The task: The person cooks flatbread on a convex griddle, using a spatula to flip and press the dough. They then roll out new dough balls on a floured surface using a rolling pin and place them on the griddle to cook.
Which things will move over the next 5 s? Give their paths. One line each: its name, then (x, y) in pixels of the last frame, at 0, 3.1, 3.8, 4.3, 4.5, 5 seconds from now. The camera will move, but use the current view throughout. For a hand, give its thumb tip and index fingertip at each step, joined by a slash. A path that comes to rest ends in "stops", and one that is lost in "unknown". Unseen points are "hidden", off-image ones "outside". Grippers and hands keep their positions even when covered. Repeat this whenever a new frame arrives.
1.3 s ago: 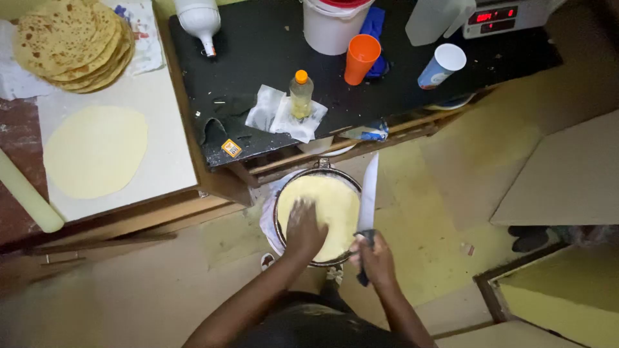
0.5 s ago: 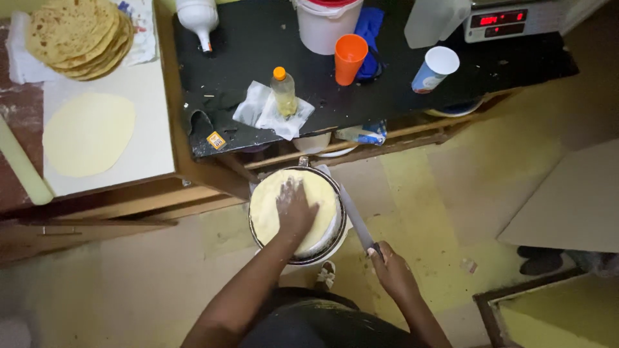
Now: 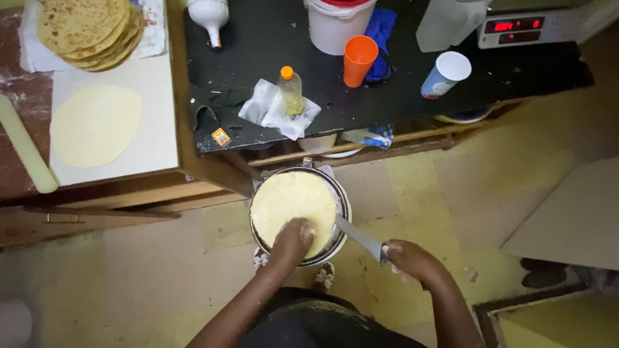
large knife with black handle: (366, 242) hidden (304, 190) (352, 236) (337, 235) (340, 246)
pale partly cooked flatbread: (293, 213) (325, 212) (325, 212) hidden hidden hidden
browned cooked flatbread: (82, 19) (71, 12) (232, 173) (297, 215) stops
left hand: (310, 232)/(310, 225) (83, 13)/(88, 16) (193, 138)/(208, 143) (266, 192)/(269, 181) (273, 197)/(274, 188) (290, 222)/(307, 200)

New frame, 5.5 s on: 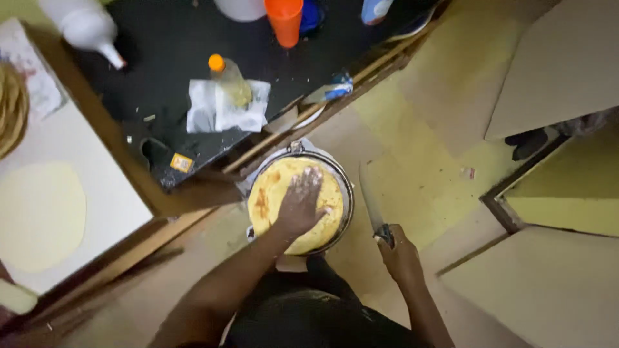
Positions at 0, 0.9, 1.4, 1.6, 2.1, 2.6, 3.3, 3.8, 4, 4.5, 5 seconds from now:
large knife with black handle: (373, 208) (358, 207) (341, 206) (259, 212) (133, 195) (94, 181) hidden hidden hidden hidden hidden
stack of cooked flatbreads: (10, 108) (10, 108) (10, 108) (10, 108) (10, 108) (10, 108) outside (16, 107) (8, 112) outside outside
pale rolling pin: (14, 297) (14, 297) (14, 297) (14, 297) outside outside outside stops
left hand: (330, 212)/(317, 180) (332, 223)/(321, 197) (225, 258)/(229, 256) (156, 278)/(155, 281) (31, 288)/(3, 276) outside outside (3, 172)/(13, 161) outside outside outside
right hand: (378, 243)/(384, 242) (364, 238)/(370, 235) (340, 237)/(342, 237) (270, 240)/(271, 227) (155, 226)/(158, 201) (113, 205)/(112, 184) outside outside outside outside outside

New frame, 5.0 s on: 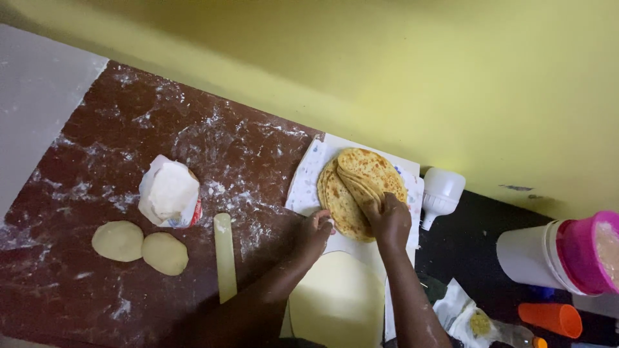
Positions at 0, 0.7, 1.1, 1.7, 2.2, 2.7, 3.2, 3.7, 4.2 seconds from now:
large knife with black handle: hidden hidden hidden hidden hidden hidden hidden (388, 317) outside
stack of cooked flatbreads: (362, 191) (362, 194) (362, 190) (363, 190) (363, 189) (363, 190) (350, 198) stops
left hand: (332, 226)/(332, 214) (330, 225)/(329, 211) (357, 226)/(347, 202) (338, 223)/(331, 208) (355, 219)/(349, 210) (347, 214)/(335, 203) (323, 251)/(318, 228) (342, 304)/(349, 288) outside
right hand: (369, 205)/(380, 212) (376, 203)/(381, 204) (362, 215)/(378, 201) (367, 212)/(390, 192) (361, 220)/(389, 200) (369, 209)/(388, 199) (351, 269)/(366, 251) outside/(398, 346) outside

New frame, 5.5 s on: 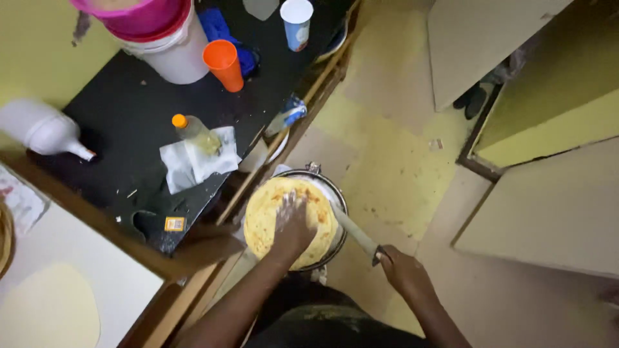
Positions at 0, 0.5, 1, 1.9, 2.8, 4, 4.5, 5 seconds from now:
large knife with black handle: (360, 237) (352, 232) (352, 232) (345, 178) hidden (225, 112) stops
browned cooked flatbread: (290, 222) (279, 217) (286, 221) (284, 225) stops
oil bottle with orange cap: (197, 134) (197, 134) (197, 134) (197, 134) (191, 128) (330, 156) stops
left hand: (314, 227)/(304, 193) (314, 217)/(302, 189) (313, 228)/(298, 199) (311, 232)/(309, 232) (279, 291)/(290, 301) (316, 271)/(318, 275) (317, 277)/(318, 278) (308, 283)/(309, 282)
right hand: (379, 252)/(378, 257) (368, 244)/(365, 252) (369, 240)/(367, 247) (378, 178)/(378, 183) (194, 142)/(191, 116) (339, 155)/(318, 160) (334, 152)/(316, 157) (342, 161)/(319, 154)

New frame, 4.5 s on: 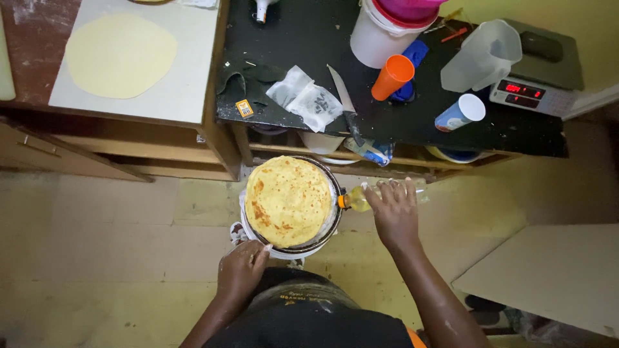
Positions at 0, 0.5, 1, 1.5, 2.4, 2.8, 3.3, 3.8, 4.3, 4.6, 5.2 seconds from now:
large knife with black handle: (345, 102) (345, 102) (345, 102) (347, 104) (347, 245) (339, 259) (333, 264) (339, 272) (342, 287) (354, 268) (335, 264)
browned cooked flatbread: (287, 201) (287, 201) (287, 201) (287, 201) (287, 202) (303, 205) (305, 213) (294, 206) (295, 203) (303, 198) (296, 201)
oil bottle with orange cap: (377, 197) (369, 203) (340, 124) (326, 95) stops
left hand: (266, 249)/(264, 252) (256, 245)/(255, 247) (228, 233)/(224, 243) (208, 224)/(203, 238) (311, 208)/(310, 196) (316, 219)/(319, 200) (318, 210)/(306, 185) (320, 210)/(311, 183) (320, 207)/(312, 178) (321, 204)/(312, 176) (305, 223)/(317, 189)
right hand: (379, 202)/(367, 189) (372, 215)/(366, 192) (334, 131)/(351, 118) (355, 137)/(356, 126) (374, 251)/(370, 261) (365, 264)/(354, 269) (351, 271)/(346, 273) (358, 287)/(355, 290) (366, 311)/(367, 314) (378, 301)/(376, 307) (346, 297)/(345, 302)

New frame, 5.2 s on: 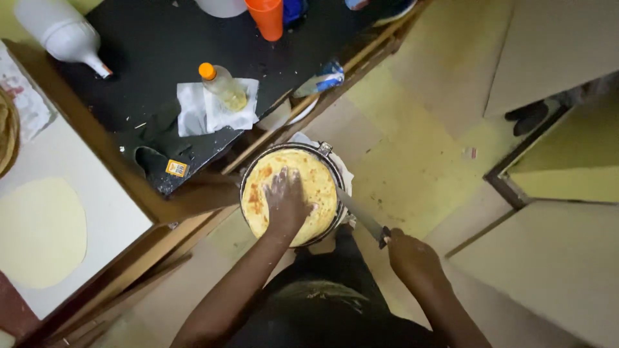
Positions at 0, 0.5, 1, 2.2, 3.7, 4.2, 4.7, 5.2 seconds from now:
large knife with black handle: (364, 217) (362, 223) (365, 225) (362, 228) (356, 247) (360, 232) (364, 218) (366, 217)
left hand: (312, 205)/(296, 172) (325, 192)/(310, 163) (308, 207)/(297, 175) (313, 198)/(299, 167) (218, 248)/(222, 261) (238, 291)/(237, 305) (264, 241)/(245, 228) (305, 189)/(287, 165)
right hand: (391, 244)/(394, 246) (385, 247)/(390, 247) (398, 256)/(395, 255) (397, 261)/(392, 256) (377, 267)/(374, 278) (381, 251)/(378, 250) (387, 236)/(388, 240) (391, 238)/(391, 238)

